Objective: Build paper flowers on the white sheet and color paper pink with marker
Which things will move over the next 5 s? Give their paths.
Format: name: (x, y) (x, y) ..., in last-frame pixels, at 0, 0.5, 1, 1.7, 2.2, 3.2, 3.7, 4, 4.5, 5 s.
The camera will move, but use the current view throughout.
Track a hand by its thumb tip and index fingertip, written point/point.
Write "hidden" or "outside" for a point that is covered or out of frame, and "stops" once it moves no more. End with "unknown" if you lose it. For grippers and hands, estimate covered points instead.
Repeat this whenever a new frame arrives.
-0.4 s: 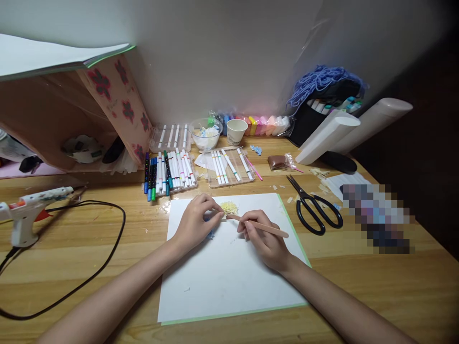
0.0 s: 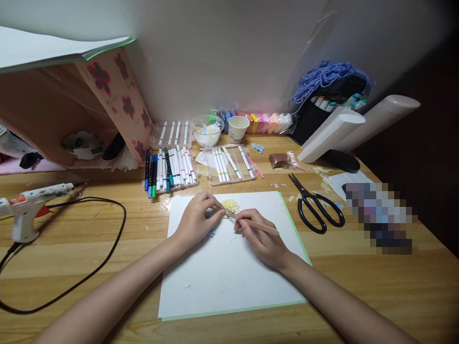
wooden craft stick: (252, 223) (252, 223) (251, 222) (251, 222) (249, 212) (238, 200) (238, 201) (248, 203) (386, 190) (425, 190)
left hand: (222, 210)/(224, 213) (222, 208)/(223, 212) (222, 208)/(221, 212) (213, 197)/(217, 200) (212, 197)/(216, 201) (211, 198)/(215, 203) (212, 198)/(215, 202) (210, 197)/(215, 201) (296, 178)/(290, 181) (323, 163)/(320, 167)
right hand: (242, 222)/(236, 222) (241, 220)/(235, 222) (242, 221)/(236, 222) (242, 219)/(235, 220) (238, 211)/(234, 221) (226, 204)/(228, 212) (226, 205)/(228, 213) (238, 204)/(239, 217) (388, 181)/(362, 192) (426, 180)/(397, 190)

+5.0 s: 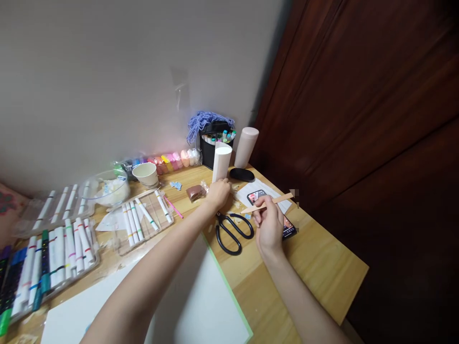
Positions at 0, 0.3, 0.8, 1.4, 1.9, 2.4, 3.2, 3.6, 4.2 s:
wooden craft stick: (268, 203) (271, 203) (281, 201) (238, 205) (201, 262) (167, 274) (168, 290) (159, 300) (157, 297)
small yellow paper petal: hidden hidden hidden (215, 213) (177, 262) (140, 297) (133, 308) (134, 310) (133, 303)
left hand: (228, 189)/(229, 192) (223, 190)/(226, 191) (235, 195)/(235, 196) (217, 213)/(214, 215) (177, 262)/(176, 252) (135, 295)/(140, 277) (122, 309)/(132, 289) (121, 311)/(134, 286) (120, 305)/(132, 281)
right hand: (266, 196)/(258, 207) (268, 196)/(259, 208) (276, 195)/(265, 207) (229, 211)/(225, 208) (176, 266)/(187, 258) (142, 293)/(155, 285) (166, 272)/(157, 295) (146, 288)/(151, 312) (145, 288)/(148, 307)

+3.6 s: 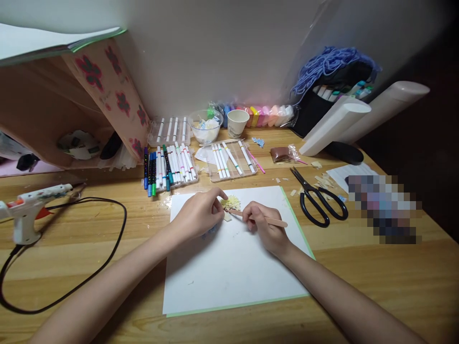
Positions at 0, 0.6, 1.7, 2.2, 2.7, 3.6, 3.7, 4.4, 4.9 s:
wooden craft stick: (258, 218) (256, 216) (255, 218) (244, 198) (251, 202) (243, 201) (243, 201) (296, 205) (324, 201)
left hand: (218, 213)/(227, 202) (218, 209)/(225, 198) (215, 189)/(217, 186) (209, 181)/(210, 189) (208, 182)/(210, 188) (208, 182)/(211, 189) (208, 182)/(211, 189) (223, 200)/(234, 196) (223, 198)/(233, 194)
right hand: (251, 205)/(246, 224) (250, 205)/(243, 220) (248, 206)/(242, 223) (227, 188)/(236, 211) (239, 191)/(241, 211) (230, 191)/(235, 214) (229, 191)/(234, 213) (294, 186)/(280, 209) (327, 182)/(303, 200)

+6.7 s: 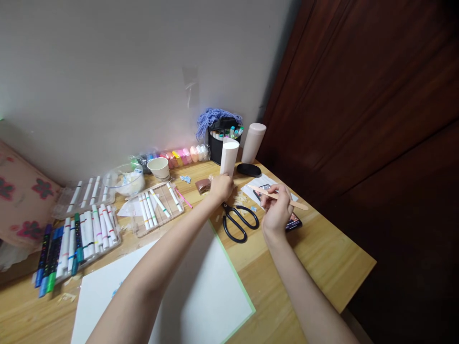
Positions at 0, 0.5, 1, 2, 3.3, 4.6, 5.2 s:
wooden craft stick: (280, 198) (255, 192) (249, 201) (183, 274) (176, 272) (173, 277) (170, 272)
small yellow paper petal: hidden (234, 190) (229, 197) (139, 287) (151, 272) (149, 275) hidden
left hand: (231, 183)/(232, 186) (232, 187)/(232, 193) (228, 194)/(227, 202) (134, 283)/(136, 286) (145, 272)/(149, 272) (127, 259)/(129, 266) (126, 261)/(128, 269)
right hand: (281, 187)/(271, 194) (245, 188)/(245, 188) (230, 198)/(241, 201) (173, 265)/(172, 275) (166, 263)/(167, 275) (158, 271)/(162, 283) (155, 267)/(162, 276)

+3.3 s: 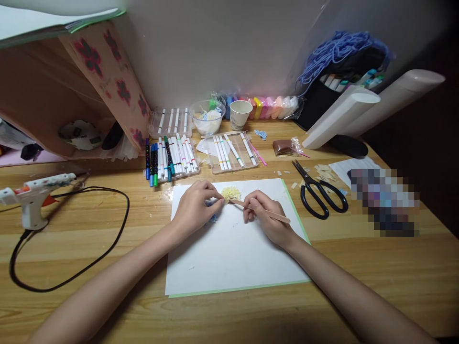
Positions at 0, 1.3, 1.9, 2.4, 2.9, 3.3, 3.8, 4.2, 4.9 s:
wooden craft stick: (259, 210) (255, 212) (254, 207) (237, 190) (245, 193) (241, 191) (382, 188) (440, 188) outside
left hand: (222, 199)/(224, 201) (206, 183)/(206, 190) (205, 185)/(206, 191) (206, 186)/(205, 192) (205, 185)/(205, 192) (205, 185)/(204, 192) (235, 181)/(232, 188) (317, 164)/(311, 164) (328, 156)/(328, 157)
right hand: (251, 199)/(246, 209) (242, 203)/(239, 213) (242, 197)/(241, 208) (220, 180)/(230, 198) (229, 183)/(234, 200) (224, 184)/(233, 203) (393, 160)/(356, 185) outside/(410, 186) outside/(422, 186)

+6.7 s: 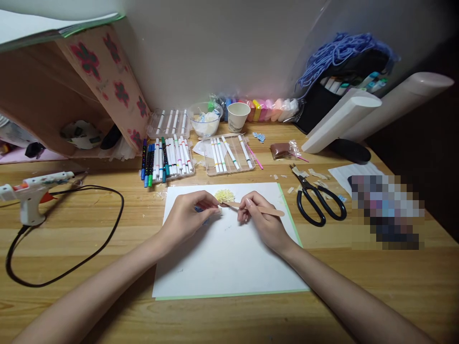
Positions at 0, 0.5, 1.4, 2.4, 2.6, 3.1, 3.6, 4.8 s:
wooden craft stick: (253, 207) (253, 208) (253, 208) (262, 213) (257, 215) (254, 215) (252, 213) (266, 187)
left hand: (219, 209)/(218, 207) (222, 210)/(221, 208) (222, 201)/(220, 199) (220, 207)/(221, 200) (219, 202)/(220, 196) (221, 201)/(222, 194) (201, 174)/(203, 182) (207, 183)/(211, 189)
right hand: (246, 199)/(241, 209) (244, 200)/(240, 210) (245, 200)/(241, 208) (253, 202)/(248, 215) (247, 205)/(243, 218) (245, 205)/(241, 216) (243, 205)/(239, 214) (257, 177)/(253, 184)

